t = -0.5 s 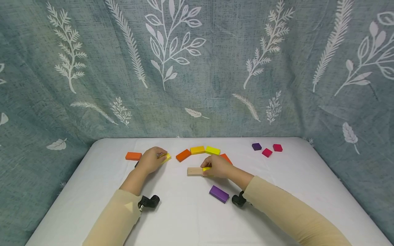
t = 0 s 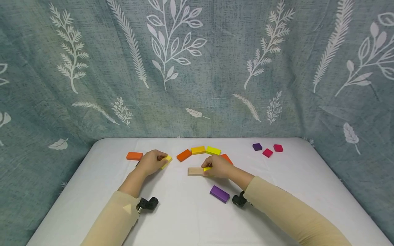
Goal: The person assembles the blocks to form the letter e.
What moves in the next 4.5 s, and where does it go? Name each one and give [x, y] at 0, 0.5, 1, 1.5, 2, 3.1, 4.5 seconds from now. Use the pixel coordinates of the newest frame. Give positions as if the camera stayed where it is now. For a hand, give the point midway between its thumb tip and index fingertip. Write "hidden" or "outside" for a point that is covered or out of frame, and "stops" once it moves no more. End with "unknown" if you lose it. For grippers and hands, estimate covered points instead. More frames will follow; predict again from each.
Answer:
pale yellow rectangular block: [167, 162] [170, 165] [172, 167] [173, 167] [174, 168] stops
small red square block: [268, 153] [268, 153] [268, 153] [268, 153] hidden [268, 152] [216, 163]
left hand: [173, 157] [177, 160] [179, 161] [178, 164] [179, 165] [182, 166] [183, 165]
right hand: [206, 170] [206, 170] [206, 169] [223, 156] [254, 148] [269, 151] [218, 161]

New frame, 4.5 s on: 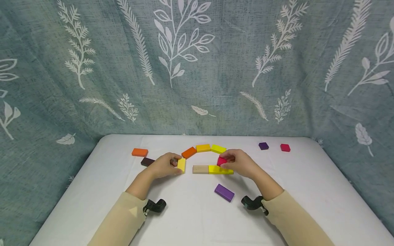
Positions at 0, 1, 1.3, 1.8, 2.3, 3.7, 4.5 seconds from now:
small red square block: [222, 162] [191, 166] [189, 167] stops
right hand: [224, 160] [194, 165] [192, 165] [192, 166] [193, 167] stops

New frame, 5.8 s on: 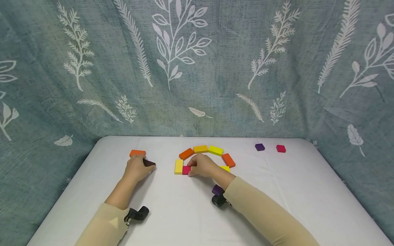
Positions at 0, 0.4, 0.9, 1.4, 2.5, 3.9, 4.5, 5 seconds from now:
dark brown rectangular block: [148, 164] [154, 169] [160, 177] [169, 181] [179, 182] stops
left hand: [157, 160] [163, 167] [168, 174] [175, 179] [185, 180] [173, 167] [147, 150] [146, 150]

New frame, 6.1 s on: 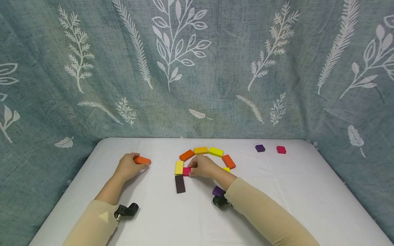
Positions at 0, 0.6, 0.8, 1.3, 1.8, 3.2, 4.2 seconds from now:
orange rectangular block: [142, 161] [153, 172] [157, 177] [172, 193] [182, 202] [186, 203] [186, 201]
left hand: [150, 158] [161, 170] [166, 175] [181, 190] [190, 199] stops
right hand: [193, 170] [193, 170] [193, 170] [193, 170] [193, 170] [196, 168] [211, 178]

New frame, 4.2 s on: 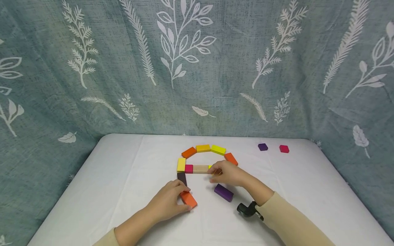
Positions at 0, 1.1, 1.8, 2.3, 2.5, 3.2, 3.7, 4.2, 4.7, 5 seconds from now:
long purple block: [224, 193] [223, 194] [214, 207] [214, 207] [213, 208] [207, 210] stops
right hand: [213, 176] [223, 190] [214, 203] [214, 204] [213, 205] [208, 207] [207, 207] unknown

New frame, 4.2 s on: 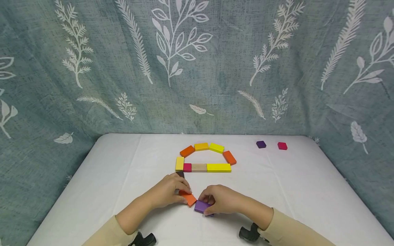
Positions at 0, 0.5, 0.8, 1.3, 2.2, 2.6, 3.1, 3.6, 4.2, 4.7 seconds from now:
small dark purple square block: [261, 144] [261, 144] [261, 144] [261, 144] [261, 144] [261, 144] [261, 144] [261, 144] [260, 149] [257, 161]

